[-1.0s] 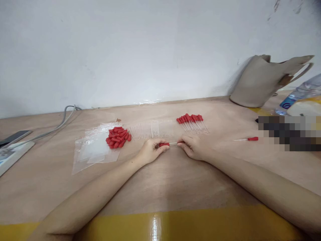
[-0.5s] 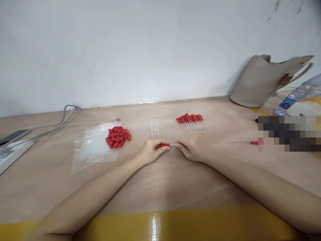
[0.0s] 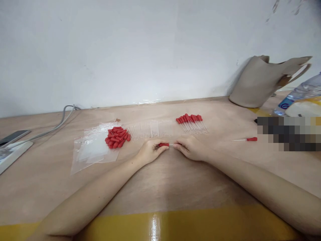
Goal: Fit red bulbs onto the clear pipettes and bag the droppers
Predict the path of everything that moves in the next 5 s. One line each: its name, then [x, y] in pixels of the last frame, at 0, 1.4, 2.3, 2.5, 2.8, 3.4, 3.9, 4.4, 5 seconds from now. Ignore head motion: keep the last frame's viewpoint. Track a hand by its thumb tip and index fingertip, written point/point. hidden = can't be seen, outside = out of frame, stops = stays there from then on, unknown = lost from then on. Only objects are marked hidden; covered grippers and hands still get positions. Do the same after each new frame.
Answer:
clear dropper with red bulb: [169, 145] [228, 132] [201, 123] [200, 123] [201, 122] [201, 122] hidden hidden hidden
clear dropper with red bulb: [247, 139] [240, 139] [200, 123] [199, 123] hidden hidden hidden hidden hidden
clear pipette: hidden hidden hidden hidden [174, 129] [173, 126] [179, 134] [179, 135] [176, 139]
red rubber bulb: hidden hidden hidden hidden hidden hidden hidden [154, 136] [163, 139]
left hand: [169, 148]/[170, 144] [168, 147]/[169, 144] [168, 148]/[170, 145] [168, 148]/[170, 146] [168, 148]/[170, 146] [167, 148]/[168, 146] [128, 140]/[132, 140] [148, 140]/[151, 138] [166, 140]/[167, 139]
right hand: [175, 146]/[177, 150] [229, 140]/[229, 139] [206, 127]/[197, 126] [202, 125]/[195, 124] [175, 127]/[177, 129] [172, 125]/[174, 129] [182, 136]/[181, 137] [181, 137]/[181, 137] [180, 140]/[179, 141]

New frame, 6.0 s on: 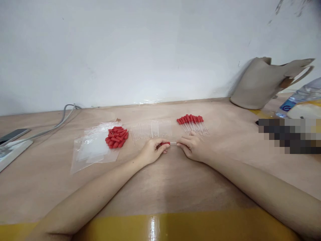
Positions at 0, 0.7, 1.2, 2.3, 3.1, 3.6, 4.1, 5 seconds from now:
clear pipette: [176, 143] [175, 144] [176, 144] [203, 123] hidden hidden hidden hidden
red rubber bulb: [165, 143] [165, 145] [166, 144] [198, 115] hidden hidden hidden hidden
clear pipette: hidden hidden hidden hidden [175, 129] [173, 132] [181, 144] [184, 136]
left hand: [169, 145]/[171, 145] [170, 149]/[170, 146] [170, 148]/[170, 145] [167, 148]/[170, 145] [166, 147]/[165, 148] [132, 141]/[135, 138] [137, 149]/[145, 148] [150, 133]/[145, 125]
right hand: [180, 143]/[178, 146] [179, 145]/[179, 147] [178, 143]/[178, 148] [200, 120]/[205, 126] [175, 129]/[176, 130] [173, 130]/[173, 131] [175, 146]/[175, 148] [181, 130]/[178, 135]

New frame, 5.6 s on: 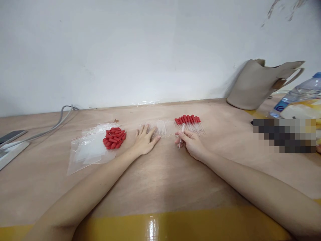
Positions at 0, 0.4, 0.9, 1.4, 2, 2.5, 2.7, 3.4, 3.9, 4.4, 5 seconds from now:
clear pipette: [182, 137] [181, 136] [180, 138] [177, 136] [171, 141] [170, 143] [170, 145] [169, 143] [170, 145] [169, 145] [173, 138]
red rubber bulb: hidden hidden hidden [125, 124] [158, 141] [158, 142] [159, 144] [158, 143] [159, 145] [159, 145] [164, 133]
pile of red rubber bulbs: [114, 138] [118, 136] [131, 132] stops
stack of clear plastic bags: [92, 147] [89, 144] [104, 137] stops
left hand: [159, 137]/[156, 127] [123, 130]/[120, 126] [134, 126]/[134, 124] [133, 124]/[132, 122] [160, 143]/[164, 141] [161, 144]/[164, 144] [162, 145]/[164, 146] [161, 146]/[162, 143] [163, 148]/[164, 145] [163, 148]/[165, 145] [160, 144]/[160, 132]
right hand: [178, 131]/[176, 135] [178, 131]/[175, 136] [177, 131]/[175, 138] [174, 136]/[172, 141] [175, 142]/[169, 142] [172, 144]/[166, 145] [172, 146]/[167, 150] [174, 142]/[173, 144] [173, 145]/[172, 148] [171, 145]/[173, 149] [176, 138]/[175, 142]

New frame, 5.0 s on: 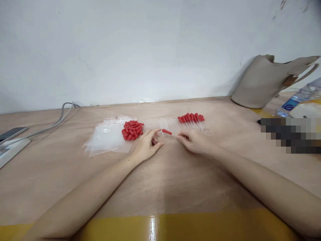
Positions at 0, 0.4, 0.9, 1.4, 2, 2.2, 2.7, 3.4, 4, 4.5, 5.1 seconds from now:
clear pipette: [177, 137] [202, 125] hidden hidden hidden hidden hidden hidden hidden hidden hidden
red rubber bulb: [167, 132] [199, 118] hidden hidden hidden hidden hidden hidden hidden hidden hidden
clear pipette: hidden hidden hidden hidden [185, 130] [183, 128] [182, 131] [191, 125] [175, 139] [175, 143] [175, 144]
red rubber bulb: hidden hidden hidden hidden hidden hidden [134, 123] [163, 146] [164, 140] [164, 142] [164, 143]
left hand: [163, 143]/[163, 131] [163, 144]/[166, 140] [164, 144]/[166, 142] [164, 144]/[165, 144] [164, 142]/[162, 141] [146, 126]/[145, 128] [139, 123]/[138, 123] [160, 145]/[161, 146] [166, 142]/[167, 142] [167, 145]/[168, 146] [169, 146]/[170, 144]
right hand: [179, 137]/[178, 141] [199, 122]/[203, 127] [187, 128]/[188, 129] [183, 134]/[185, 138] [186, 133]/[189, 139] [187, 132]/[189, 135] [182, 134]/[177, 129] [192, 130]/[190, 128] [181, 142]/[176, 143] [179, 145]/[176, 148] [180, 144]/[178, 146]

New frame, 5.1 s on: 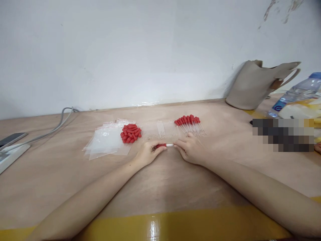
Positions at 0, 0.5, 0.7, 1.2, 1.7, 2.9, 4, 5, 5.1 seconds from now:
clear pipette: [172, 145] [173, 146] [173, 148] [172, 146] [194, 117] hidden hidden hidden hidden
red rubber bulb: [161, 145] [162, 147] [163, 148] [162, 146] [188, 110] [186, 117] stops
clear pipette: hidden hidden hidden hidden hidden [177, 129] [178, 136] [172, 145] [172, 145]
red rubber bulb: hidden hidden hidden hidden hidden hidden [153, 134] [162, 146] [162, 146]
left hand: [166, 148]/[167, 145] [166, 150]/[168, 148] [167, 151]/[169, 149] [166, 149]/[168, 147] [166, 147]/[167, 142] [161, 143]/[161, 144] [155, 135]/[156, 133] [165, 147]/[166, 148] [165, 147]/[166, 148]
right hand: [177, 145]/[176, 148] [178, 147]/[177, 149] [177, 148]/[177, 151] [174, 146]/[177, 150] [193, 116]/[195, 120] [178, 129]/[181, 129] [179, 138]/[176, 137] [175, 145]/[170, 146] [175, 144]/[171, 146]

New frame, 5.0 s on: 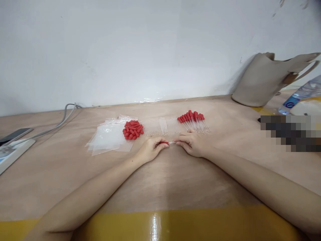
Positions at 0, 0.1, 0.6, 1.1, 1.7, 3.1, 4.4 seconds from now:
clear pipette: [175, 142] [175, 142] [174, 140] [174, 142] [174, 143] [195, 123] hidden
red rubber bulb: [165, 143] [164, 143] [164, 140] [163, 142] [164, 143] [191, 114] hidden
right hand: [178, 142]/[173, 143] [178, 142]/[174, 143] [178, 141]/[175, 139] [178, 141]/[178, 144] [176, 142]/[179, 149] [194, 118]/[195, 123] [179, 125]/[181, 126]

